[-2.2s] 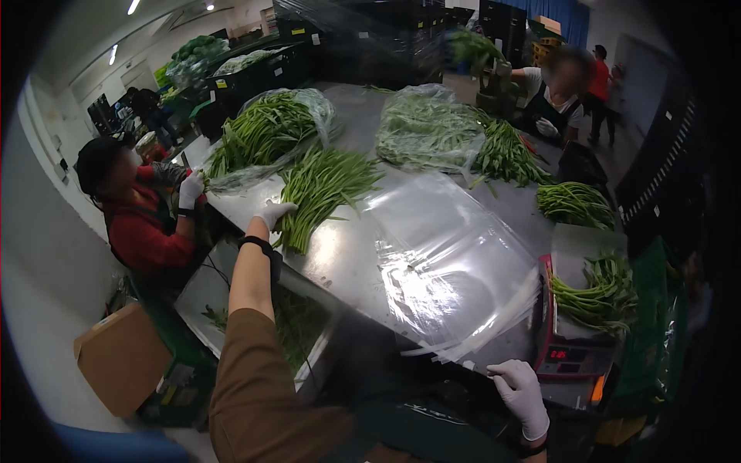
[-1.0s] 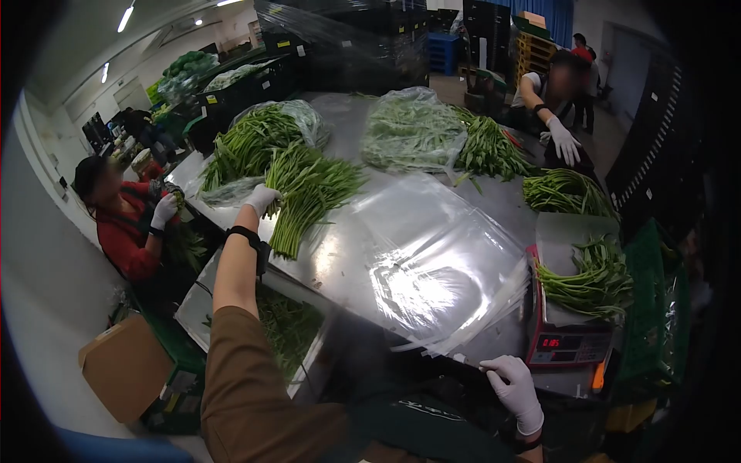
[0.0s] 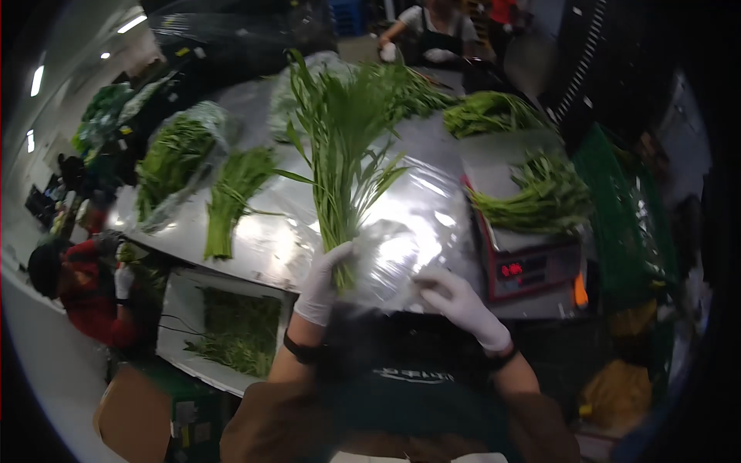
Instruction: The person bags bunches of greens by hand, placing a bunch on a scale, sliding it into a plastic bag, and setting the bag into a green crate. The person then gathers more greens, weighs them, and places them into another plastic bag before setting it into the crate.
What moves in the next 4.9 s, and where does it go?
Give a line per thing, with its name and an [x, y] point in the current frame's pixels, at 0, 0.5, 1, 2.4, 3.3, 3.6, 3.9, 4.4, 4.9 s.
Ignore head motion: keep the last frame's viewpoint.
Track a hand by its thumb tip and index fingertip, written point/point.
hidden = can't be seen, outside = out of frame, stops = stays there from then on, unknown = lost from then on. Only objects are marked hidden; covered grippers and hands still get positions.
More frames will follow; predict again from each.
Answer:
bunch of water spinach: [338, 162] [404, 230] [386, 224] [399, 234] [382, 220] [378, 224] [372, 221] [375, 216] [423, 198]
left hand: [345, 242]/[349, 234] [417, 295]/[420, 293] [391, 297]/[397, 278] [412, 289]/[412, 285] [398, 297]/[396, 288] [389, 298]/[392, 292] [381, 297]/[387, 292] [382, 291]/[375, 272] [355, 283]/[351, 254]
right hand: [423, 294]/[415, 278] [419, 289]/[420, 266] [397, 302]/[395, 294] [430, 301]/[432, 290] [419, 318]/[418, 314] [407, 322]/[406, 317] [392, 336]/[394, 333] [462, 249]/[460, 238] [383, 318]/[350, 303]

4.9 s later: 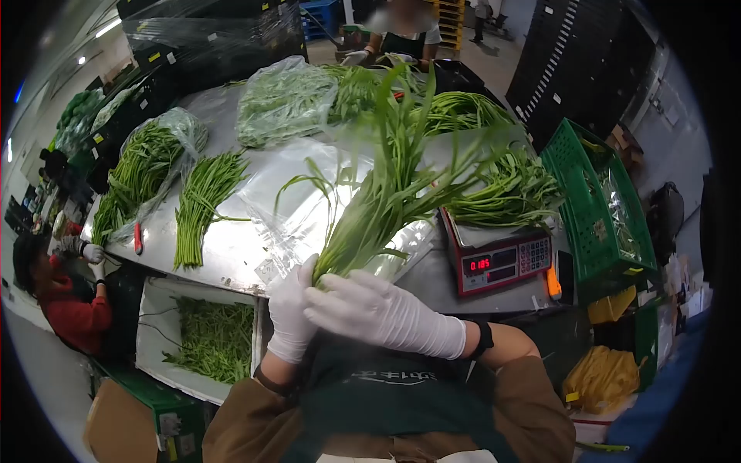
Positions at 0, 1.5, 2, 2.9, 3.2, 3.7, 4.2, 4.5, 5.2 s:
bunch of water spinach: [382, 197] [476, 190] [542, 117] [510, 184] [510, 184] [510, 184] [518, 188] [519, 193] [541, 204]
translucent plastic sheet: [469, 156] [469, 156] [469, 156] [469, 156] [469, 156] [479, 149] [487, 150] [491, 153] [509, 184]
left hand: [320, 285]/[314, 256] [357, 208]/[358, 183] [478, 157]/[478, 129] [367, 212]/[365, 207] [351, 257]/[351, 239] [422, 166]/[423, 142] [446, 157]/[445, 153] [438, 158]/[441, 158] [475, 242]/[492, 193]
right hand: [348, 318]/[313, 303] [459, 340]/[461, 331] [477, 332]/[482, 311] [468, 326]/[470, 315] [468, 319]/[470, 309] [512, 244]/[515, 229] [520, 241]/[522, 235] [515, 239]/[516, 238] [495, 218]/[499, 210]

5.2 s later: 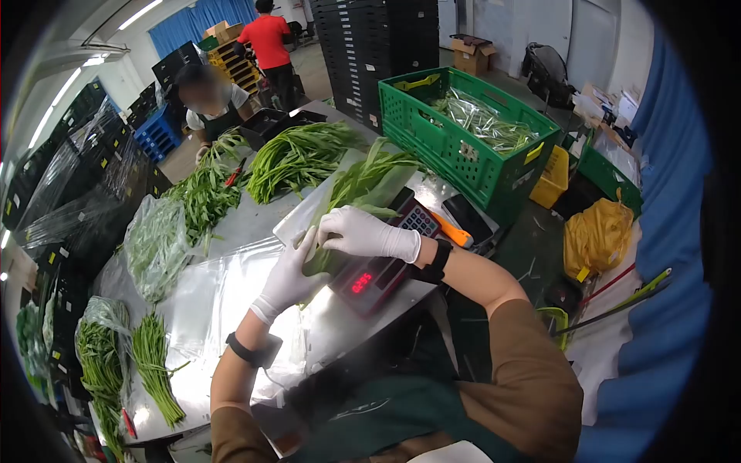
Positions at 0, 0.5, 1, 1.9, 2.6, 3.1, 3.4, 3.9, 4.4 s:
bunch of water spinach: [357, 203] [330, 233] [319, 242] [335, 365] [304, 350] [287, 332] [312, 334] [221, 310] [175, 300]
translucent plastic sheet: [347, 191] [316, 239] [298, 254] [299, 381] [281, 366] [268, 344] [259, 359] [221, 346] [184, 330]
clear plastic bag: hidden [250, 311] [254, 324] [248, 331] [229, 336] [251, 345] [253, 354] [196, 352] [194, 349]
left hand: [327, 278]/[313, 226] [289, 276]/[290, 246] [267, 365]/[260, 359] [255, 368]/[256, 364] [274, 367]/[238, 332] [326, 368]/[309, 327] [250, 352]/[223, 301] [180, 301]/[168, 247] [114, 292]/[117, 232]
right hand: [328, 247]/[326, 238] [367, 237]/[322, 206] [363, 251]/[320, 208] [379, 371]/[334, 336] [348, 364]/[308, 335] [302, 329]/[281, 307] [260, 318]/[268, 308] [191, 260]/[207, 279] [217, 241]/[180, 189]

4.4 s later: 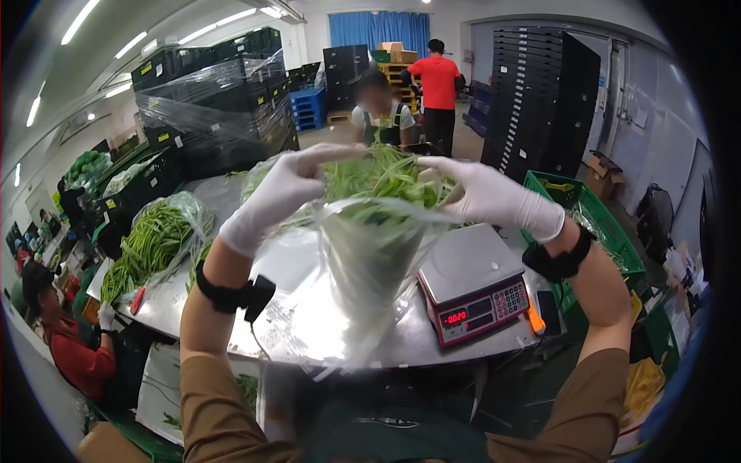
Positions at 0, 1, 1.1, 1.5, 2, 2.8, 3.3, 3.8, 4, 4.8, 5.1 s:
bunch of water spinach: [376, 231] [362, 218] [363, 218] [368, 227] [356, 236] [358, 282] [346, 265] [373, 147] [486, 127] [473, 268] [474, 270]
translucent plastic sheet: [373, 255] [365, 212] [367, 207] [377, 128] [474, 214] [512, 230] stops
clear plastic bag: [373, 272] [357, 250] [359, 250] [366, 248] [352, 256] [367, 269] [359, 244] [389, 138] [483, 124] [483, 281] [484, 278]
left hand: [323, 192]/[357, 156] [349, 250]/[331, 212] [353, 251]/[334, 212] [356, 254]/[317, 200] [336, 239]/[329, 227] [292, 218]/[301, 223] [256, 196]/[270, 203] [315, 42]/[316, 52] [413, 124]/[419, 118] [433, 372]/[439, 375] [433, 368]/[441, 363]
right hand: [433, 214]/[418, 165] [400, 185]/[382, 167] [387, 187]/[370, 176] [428, 94]/[417, 79] [506, 259]/[504, 256] [435, 194]/[431, 204] [456, 168]/[446, 180] [479, 45]/[478, 53] [591, 116]/[585, 119] [468, 380]/[468, 375] [441, 368]/[443, 361]

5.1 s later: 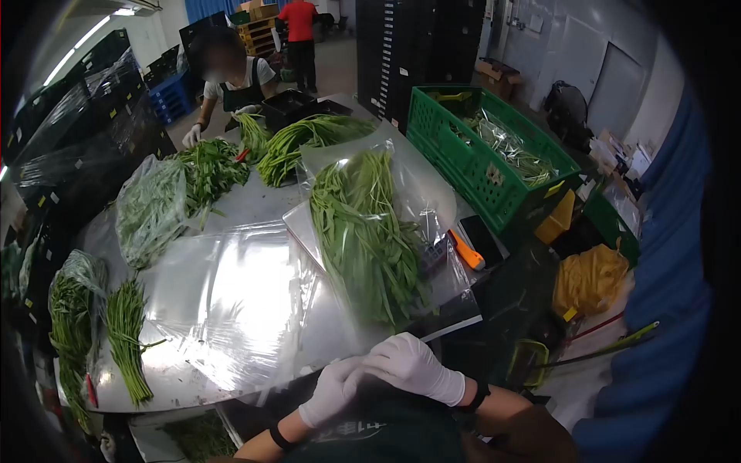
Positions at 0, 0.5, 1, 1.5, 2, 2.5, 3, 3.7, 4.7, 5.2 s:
bunch of water spinach: [368, 237] [365, 233] [371, 239] [369, 242] [366, 255] [372, 256] [373, 244] [387, 235] [485, 117] [476, 121]
clear plastic bag: [384, 245] [383, 242] [384, 247] [387, 250] [376, 262] [381, 260] [380, 246] [395, 236] [485, 113] [477, 118]
left hand: [365, 368]/[372, 357] [365, 355]/[374, 355] [378, 373]/[389, 359] [374, 368]/[381, 359] [347, 369]/[359, 372] [346, 332]/[341, 332] [390, 339]/[401, 317] [375, 278]/[370, 272] [361, 246]/[364, 230] unknown
right hand: [372, 370]/[371, 362] [371, 364]/[378, 365] [423, 396]/[422, 388] [380, 380]/[380, 377] [504, 381]/[500, 371] [446, 297]/[451, 299] [438, 274]/[435, 281] [368, 219]/[373, 159] [485, 118]/[486, 123] unknown

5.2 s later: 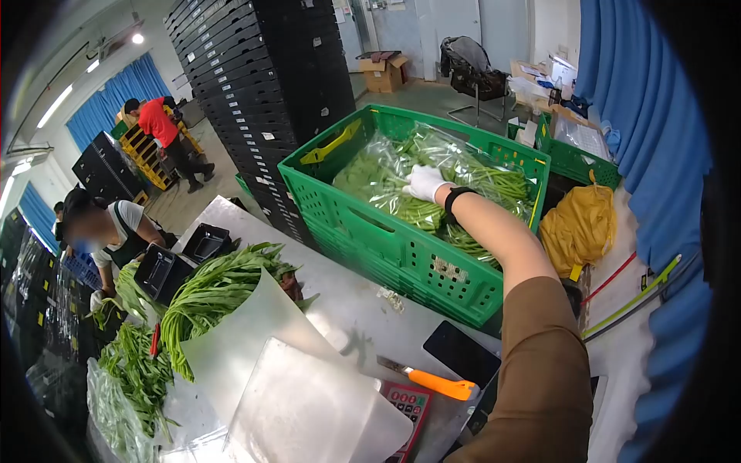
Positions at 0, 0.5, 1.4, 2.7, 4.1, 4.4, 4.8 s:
bunch of water spinach: [383, 177] [374, 181] hidden [446, 237] stops
translucent plastic sheet: [289, 365] [289, 365] [289, 365] [289, 365] [289, 365] [269, 420] outside
clear plastic bag: [381, 172] [374, 177] hidden [446, 237] stops
bunch of water spinach: hidden hidden hidden outside hidden outside [265, 394]

